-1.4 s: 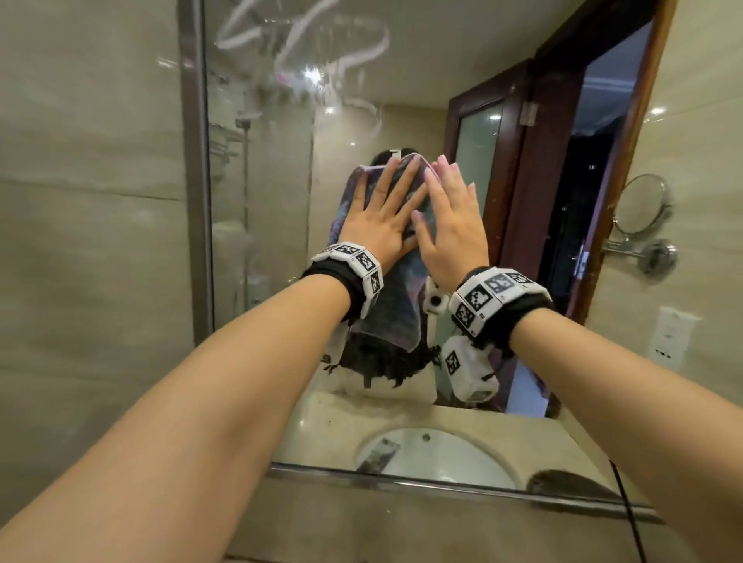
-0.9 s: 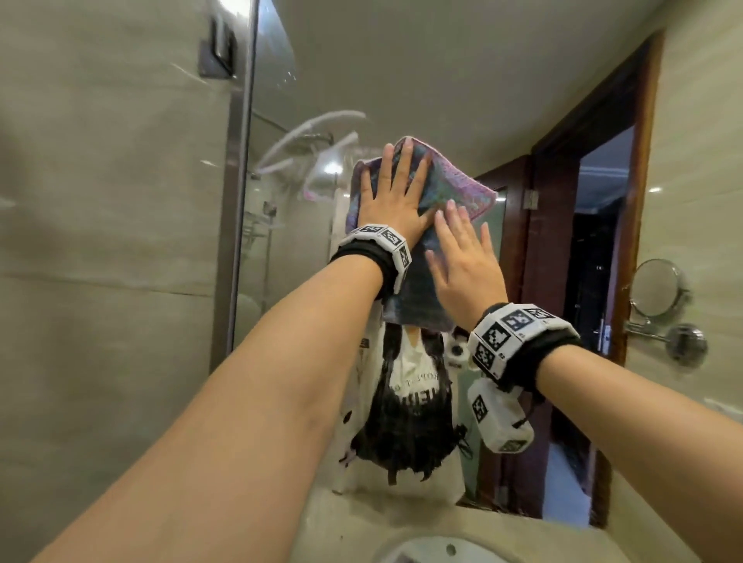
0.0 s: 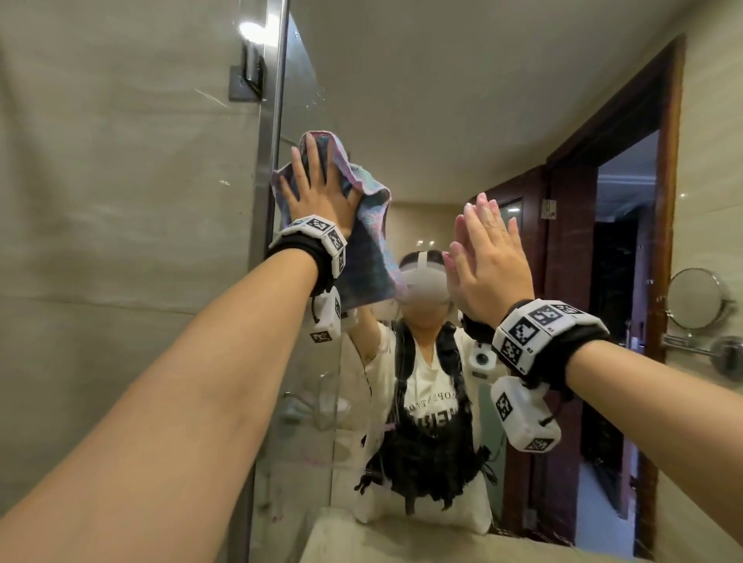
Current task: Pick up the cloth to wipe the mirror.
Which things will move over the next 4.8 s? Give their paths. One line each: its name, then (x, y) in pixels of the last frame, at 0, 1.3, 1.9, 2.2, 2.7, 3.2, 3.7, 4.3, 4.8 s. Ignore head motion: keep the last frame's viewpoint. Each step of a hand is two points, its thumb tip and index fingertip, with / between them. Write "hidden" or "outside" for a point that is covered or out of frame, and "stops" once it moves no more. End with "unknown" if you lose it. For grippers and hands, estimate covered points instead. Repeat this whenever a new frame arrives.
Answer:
blue and purple cloth: (345, 218) (325, 236) (311, 310) (377, 291) (434, 347) (446, 359) (445, 352) (324, 332) (368, 306)
left hand: (363, 182)/(325, 142) (354, 221)/(308, 160) (347, 294)/(286, 241) (445, 271)/(387, 215) (501, 332)/(460, 272) (485, 358)/(466, 287) (494, 334)/(469, 281) (360, 297)/(332, 252) (420, 271)/(388, 225)
right hand: (453, 245)/(469, 204) (423, 249)/(437, 216) (397, 297)/(410, 260) (456, 287)/(465, 250) (529, 320)/(538, 281) (495, 335)/(535, 277) (528, 321)/(539, 273) (424, 313)/(442, 268) (483, 299)/(502, 257)

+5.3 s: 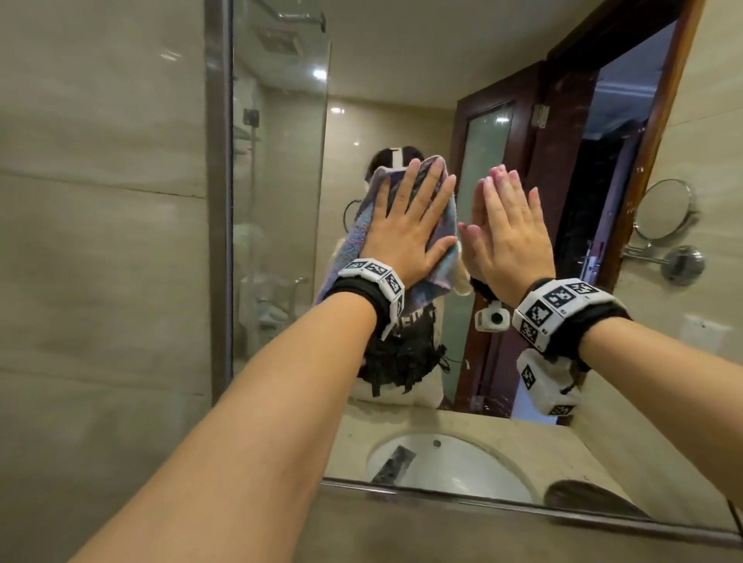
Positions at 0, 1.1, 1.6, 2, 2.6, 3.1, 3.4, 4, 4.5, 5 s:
blue and purple cloth: (395, 238) (271, 328) (358, 328) (414, 329) (417, 379) (328, 371) (256, 355) (258, 445) (265, 470) (375, 473)
left hand: (451, 236)/(444, 175) (306, 296)/(268, 258) (395, 308)/(358, 268) (464, 310)/(432, 262) (463, 371)/(450, 326) (367, 360)/(360, 316) (290, 337)/(270, 292) (285, 421)/(254, 388) (292, 444)/(252, 425) (427, 467)/(415, 430)
right hand: (470, 222)/(490, 180) (341, 325)/(348, 285) (450, 334)/(456, 293) (505, 333)/(513, 290) (463, 381)/(468, 338) (384, 367)/(391, 324) (332, 360)/(341, 318) (330, 441)/(340, 398) (320, 457)/(329, 411) (411, 450)/(414, 407)

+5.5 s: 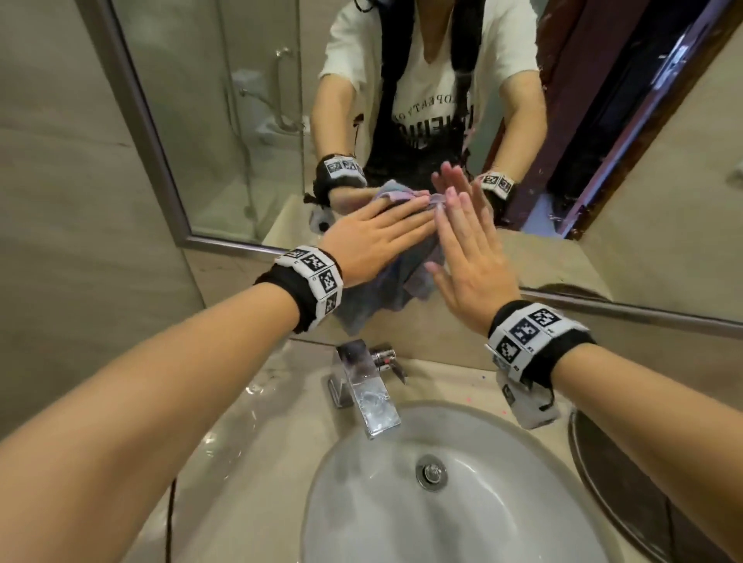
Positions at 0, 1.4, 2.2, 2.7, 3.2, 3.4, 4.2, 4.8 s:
blue and purple cloth: (389, 261) (348, 105) (232, 155) (280, 251) (619, 253) (698, 283) outside outside
left hand: (398, 245)/(433, 209) (212, 170)/(216, 110) (102, 187)/(105, 157) (164, 265)/(172, 242) (438, 269)/(444, 243) (491, 269)/(496, 242) (564, 256)/(563, 233) (593, 217)/(596, 195)
right hand: (430, 251)/(447, 200) (309, 97)/(300, 26) (190, 155)/(161, 103) (255, 255)/(242, 237) (614, 239)/(669, 198) (707, 256)/outside outside outside

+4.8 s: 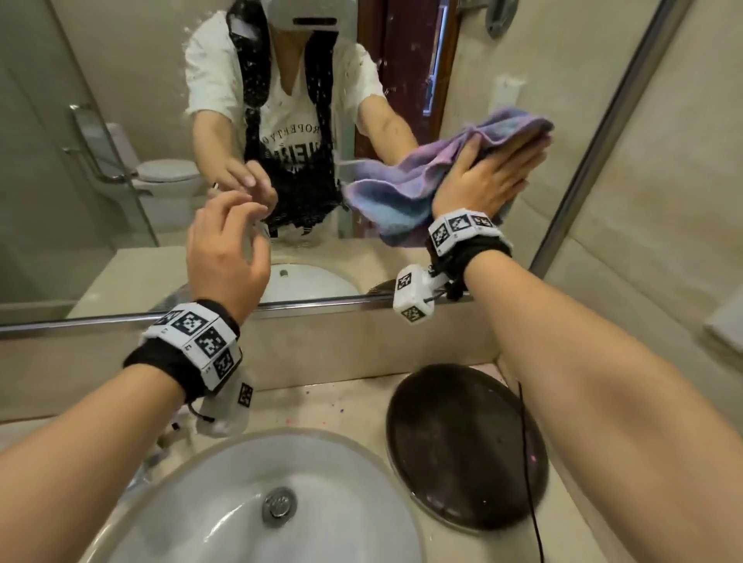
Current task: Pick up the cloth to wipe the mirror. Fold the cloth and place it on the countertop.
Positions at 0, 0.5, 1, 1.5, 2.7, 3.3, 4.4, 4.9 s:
blue and purple cloth: (441, 180) (427, 106) outside outside hidden outside outside outside
left hand: (257, 232)/(257, 210) (290, 140)/(294, 118) outside outside unknown
right hand: (476, 132)/(532, 139) (386, 64)/outside outside outside unknown

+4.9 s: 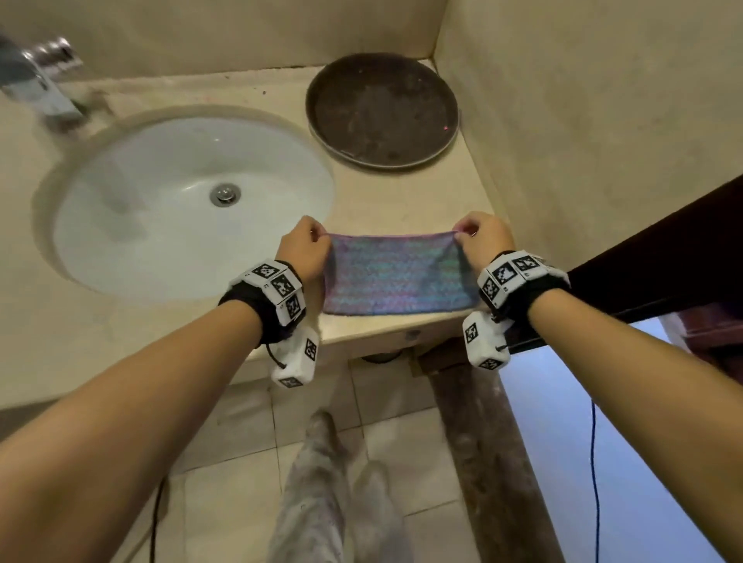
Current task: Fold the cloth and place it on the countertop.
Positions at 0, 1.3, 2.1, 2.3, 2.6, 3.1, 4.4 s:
blue and purple cloth: (398, 274) (416, 269) (408, 282) (382, 273) (357, 262) (354, 268) (371, 22)
left hand: (323, 237)/(326, 236) (406, 217)/(414, 215) (451, 239)/(457, 240) (412, 221)/(415, 222) (311, 242)/(326, 238) (289, 255)/(303, 256) (330, 30)/(324, 0)
right hand: (456, 234)/(451, 233) (470, 269)/(490, 286) (472, 292)/(479, 289) (432, 279)/(437, 270) (345, 283)/(352, 276) (387, 248)/(402, 246) (410, 6)/outside

